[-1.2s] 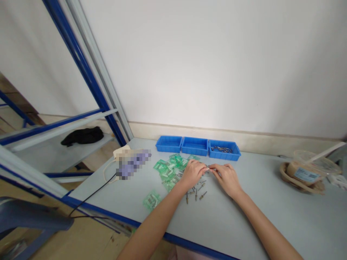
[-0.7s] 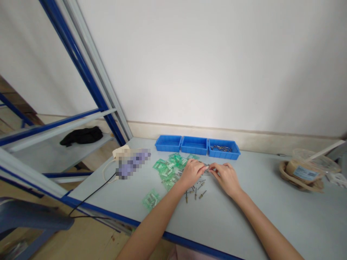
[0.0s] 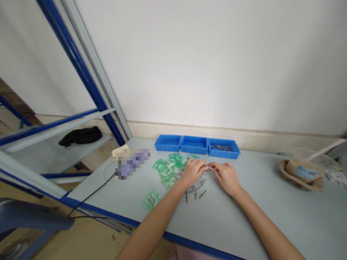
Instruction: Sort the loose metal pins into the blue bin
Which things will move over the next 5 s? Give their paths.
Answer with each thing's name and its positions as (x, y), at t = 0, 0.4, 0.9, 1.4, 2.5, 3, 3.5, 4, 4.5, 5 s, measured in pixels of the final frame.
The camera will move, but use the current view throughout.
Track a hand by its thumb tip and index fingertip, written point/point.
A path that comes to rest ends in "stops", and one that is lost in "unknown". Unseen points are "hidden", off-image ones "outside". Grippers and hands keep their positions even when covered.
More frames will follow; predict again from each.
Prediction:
small metal pin: hidden hidden hidden hidden hidden (202, 185) (209, 166) stops
left hand: (206, 167)/(206, 169) (207, 166)/(205, 171) (178, 156)/(178, 155) (130, 170)/(130, 164) (123, 173)/(124, 169) (159, 163)/(160, 162) (207, 172)/(206, 170) (205, 169)/(204, 169) (204, 168)/(203, 170) (204, 167)/(202, 172)
right hand: (211, 167)/(209, 167) (211, 167)/(210, 167) (213, 166)/(211, 167) (212, 166)/(210, 167) (212, 150)/(209, 150) (204, 185)/(202, 186) (209, 166)/(208, 167) (208, 166)/(207, 168) stops

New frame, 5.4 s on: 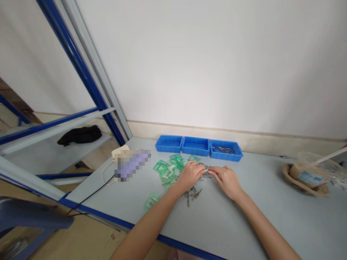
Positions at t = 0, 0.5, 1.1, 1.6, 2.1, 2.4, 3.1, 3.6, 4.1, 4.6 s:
small metal pin: (208, 169) (211, 160) hidden hidden hidden hidden hidden hidden hidden hidden
small metal pin: hidden hidden hidden (199, 192) (199, 186) (199, 186) (206, 168) (208, 165) stops
left hand: (206, 170)/(205, 174) (199, 158)/(198, 163) (119, 178)/(121, 171) (122, 178)/(122, 170) (122, 179)/(124, 175) (124, 179)/(126, 175) (196, 173)/(195, 164) (207, 169)/(205, 167) (209, 168)/(206, 168) (207, 166)/(205, 169)
right hand: (210, 172)/(207, 172) (213, 160)/(211, 161) (201, 192)/(199, 189) (200, 190)/(201, 194) (201, 187)/(199, 188) (201, 187)/(199, 189) (207, 168)/(205, 169) (210, 164)/(209, 165) (212, 166)/(210, 168) (211, 168)/(209, 168)

